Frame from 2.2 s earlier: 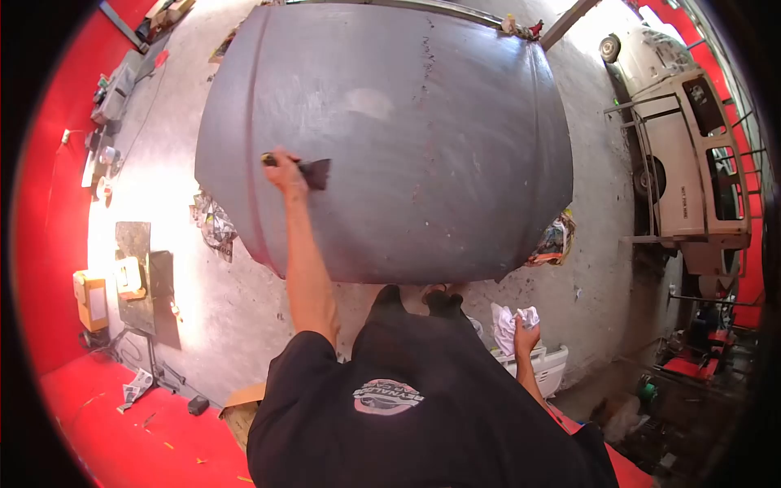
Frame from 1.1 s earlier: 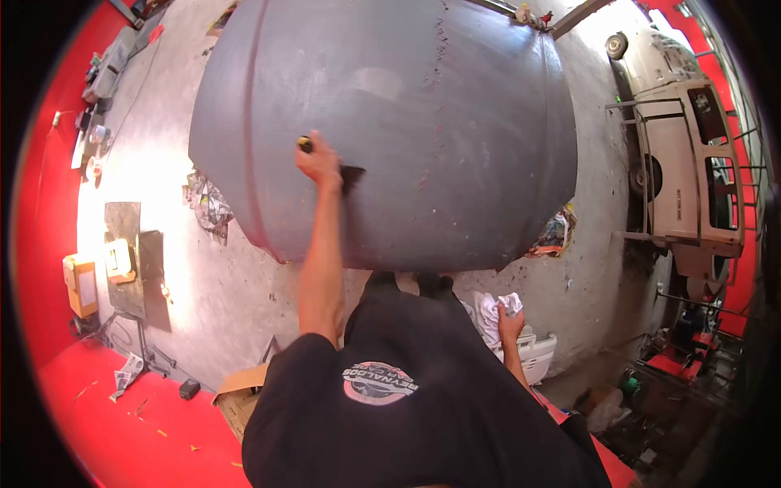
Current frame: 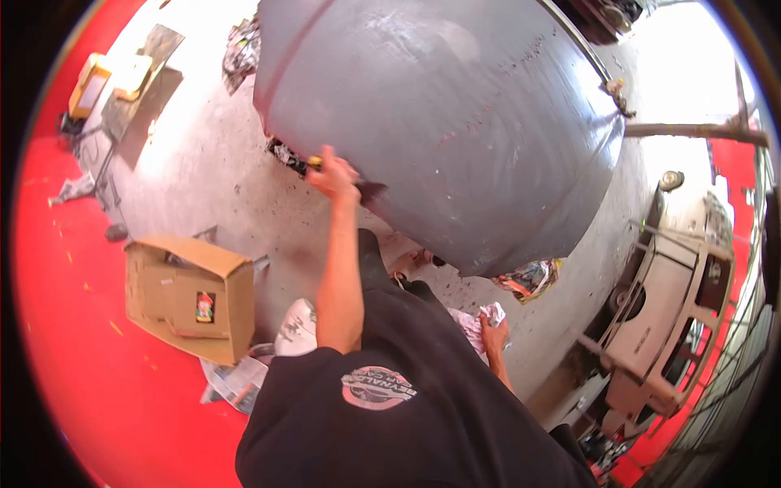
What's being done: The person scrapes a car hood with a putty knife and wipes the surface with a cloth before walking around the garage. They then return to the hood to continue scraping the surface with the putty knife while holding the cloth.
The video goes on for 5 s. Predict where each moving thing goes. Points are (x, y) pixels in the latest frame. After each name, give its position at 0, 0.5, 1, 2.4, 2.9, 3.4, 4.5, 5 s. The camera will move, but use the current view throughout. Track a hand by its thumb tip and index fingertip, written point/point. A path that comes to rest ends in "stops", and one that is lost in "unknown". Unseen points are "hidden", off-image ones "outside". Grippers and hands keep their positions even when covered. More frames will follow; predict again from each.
putty knife with black and yellow handle: (349, 181) (333, 194) (306, 189) (340, 215) (355, 259) (271, 190) (246, 151) (269, 157)
stained white cloth: (476, 325) (508, 336) (504, 327) (507, 328) (504, 312) (496, 298) (454, 307) (457, 310)
left hand: (327, 145)/(329, 161) (297, 169)/(306, 184) (270, 169)/(279, 183) (302, 205)/(313, 217) (323, 251)/(340, 250) (238, 202)/(252, 195) (220, 140)/(228, 141) (246, 144)/(256, 150)
right hand: (483, 315)/(494, 309) (512, 331)/(522, 324) (509, 323)/(519, 312) (513, 323)/(523, 313) (507, 314)/(512, 304) (490, 302)/(499, 290) (455, 304)/(468, 294) (454, 306)/(468, 297)

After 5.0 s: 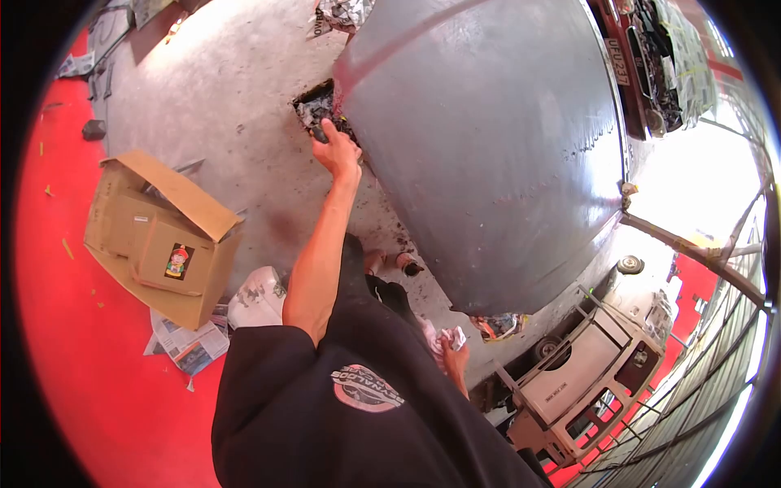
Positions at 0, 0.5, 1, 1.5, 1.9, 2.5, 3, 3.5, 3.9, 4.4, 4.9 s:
putty knife with black and yellow handle: (337, 144) (346, 185) (390, 244) (394, 267) (386, 283) (312, 352) (291, 348) (273, 334) (272, 331) (259, 309) (265, 300)
stained white cloth: (443, 340) (449, 348) (454, 357) (466, 365) (467, 360) (440, 276) (362, 156) (336, 112) (332, 113) (352, 202) (410, 158)
left hand: (317, 116)/(324, 128) (328, 155)/(338, 166) (384, 227)/(389, 234) (388, 252)/(394, 256) (376, 268)/(384, 273) (296, 340)/(300, 341) (269, 332)/(280, 336) (253, 315)/(263, 323) (252, 311)/(261, 319) (242, 283)/(251, 289) (254, 277)/(262, 284)
right hand: (443, 337)/(454, 331) (457, 346)/(467, 339) (459, 359)/(468, 352) (465, 365)/(473, 358) (470, 357)/(479, 349) (432, 284)/(426, 274) (356, 165)/(339, 149) (312, 121)/(316, 109) (325, 143)/(331, 128) (333, 186)/(339, 175) (384, 177)/(404, 144)

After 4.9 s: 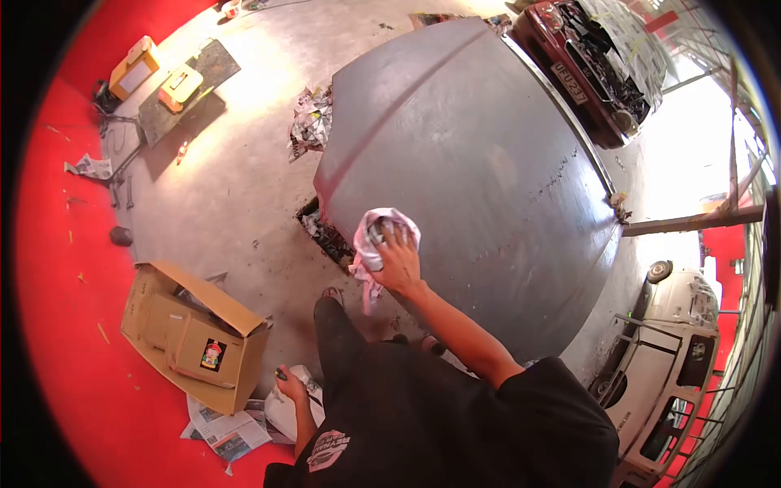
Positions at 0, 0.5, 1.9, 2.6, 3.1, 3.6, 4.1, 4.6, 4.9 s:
putty knife with black and yellow handle: (293, 386) hidden hidden (329, 301) (388, 293) (396, 305) (311, 298) (394, 332) (434, 380)
stained white cloth: (382, 244) (394, 102) (391, 257) (442, 310) (479, 324) (420, 358) (422, 336) (423, 355) (437, 373)
left hand: (281, 366)/(289, 372) (282, 342)/(280, 351) (276, 353)/(271, 359) (368, 287)/(359, 270) (429, 293)/(420, 292) (437, 302)/(446, 291) (334, 310)/(349, 290) (418, 340)/(412, 339) (448, 391)/(443, 380)
right hand: (365, 264)/(374, 234) (383, 87)/(404, 77) (380, 274)/(385, 255) (457, 291)/(456, 276) (541, 311)/(538, 291) (501, 349)/(460, 340) (485, 319)/(473, 307) (493, 341)/(504, 328) (456, 355)/(424, 339)

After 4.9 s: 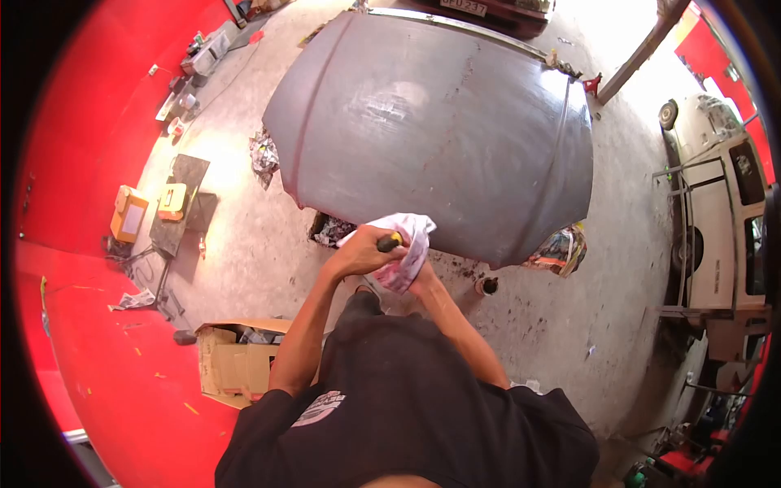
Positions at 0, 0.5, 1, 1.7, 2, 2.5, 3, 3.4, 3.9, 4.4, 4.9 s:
putty knife with black and yellow handle: (386, 245) (305, 196) (319, 182) (314, 197) (338, 206) (358, 214) (397, 223) (422, 230) (469, 243) (494, 253) (446, 253)
stained white cloth: (400, 248) (418, 240) (472, 333) (465, 355) (427, 345) (396, 374) (412, 362) (437, 366) (463, 365) (486, 355) (451, 371)
left hand: (404, 249)/(399, 245) (279, 165)/(290, 182) (310, 160)/(314, 168) (304, 197)/(295, 196) (336, 212)/(339, 200) (354, 220)/(361, 212) (392, 229)/(398, 221) (417, 238)/(426, 229) (465, 248)/(473, 239) (493, 259)/(498, 251) (436, 260)/(449, 253)
right hand: (415, 228)/(384, 231) (428, 226)/(421, 232) (490, 327)/(482, 333) (481, 350)/(469, 360) (440, 345)/(431, 351) (411, 372)/(401, 375) (426, 364)/(416, 367) (453, 369)/(442, 373) (478, 363)/(465, 369) (500, 362)/(485, 363) (468, 373)/(454, 374)

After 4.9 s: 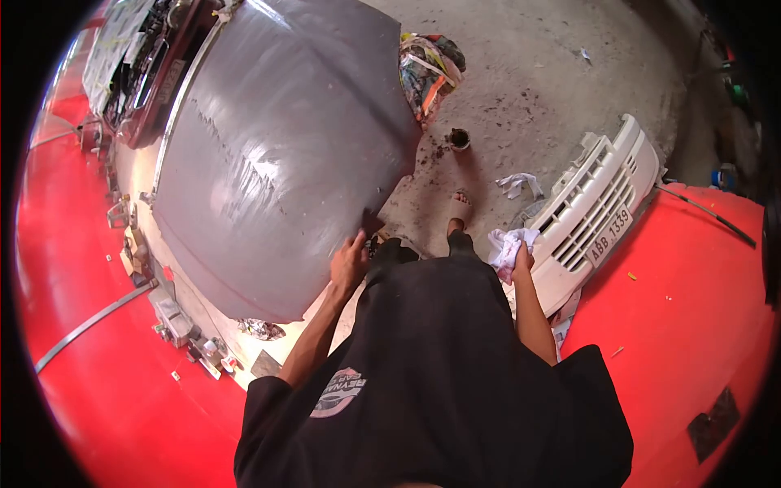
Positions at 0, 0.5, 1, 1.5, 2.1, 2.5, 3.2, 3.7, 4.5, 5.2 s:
putty knife with black and yellow handle: (364, 234) (389, 209) (410, 181) (418, 202) (318, 265) (299, 267) (290, 263) (337, 227) (372, 180) (369, 174)
stained white cloth: (510, 250) (519, 221) (517, 232) (515, 222) (475, 237) (469, 250) (495, 188) (519, 146) (515, 157) (474, 189)
left hand: (366, 249)/(365, 232) (392, 218)/(392, 205) (409, 188)/(409, 175) (421, 215)/(421, 199) (323, 269)/(315, 261) (302, 273)/(297, 265) (292, 270)/(288, 265) (344, 226)/(336, 220) (379, 186)/(369, 178) (364, 186)/(362, 175)
right hand: (522, 236)/(518, 245) (533, 215)/(529, 227) (528, 223)/(529, 233) (523, 209)/(521, 215) (478, 231)/(486, 236) (480, 246)/(487, 250) (504, 172)/(518, 179) (521, 140)/(529, 148) (516, 142)/(524, 148) (474, 179)/(487, 181)

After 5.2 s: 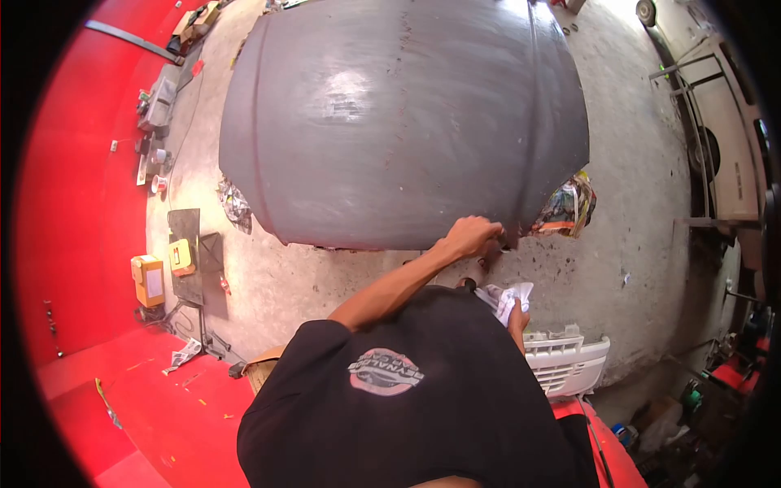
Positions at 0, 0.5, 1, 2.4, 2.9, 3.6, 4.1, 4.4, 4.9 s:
putty knife with black and yellow handle: (493, 235) (380, 194) (352, 192) (529, 249) (320, 171) (421, 173) (443, 196) (475, 206) (423, 194)
stained white cloth: (508, 300) (514, 311) (517, 306) (513, 301) (509, 305) (478, 345) (516, 312) (516, 317) (518, 311)
left hand: (481, 237)/(487, 228) (377, 200)/(377, 193) (353, 197)/(345, 196) (528, 254)/(524, 240) (317, 177)/(313, 168) (416, 177)/(418, 172) (435, 204)/(440, 190) (473, 214)/(477, 203) (422, 200)/(422, 191)
right hand: (517, 296)/(518, 303) (519, 308)/(519, 317) (527, 308)/(527, 317) (523, 307)/(522, 314) (517, 299)/(515, 305) (486, 346)/(485, 356) (524, 316)/(520, 325) (524, 322)/(521, 330) (529, 314)/(525, 321)

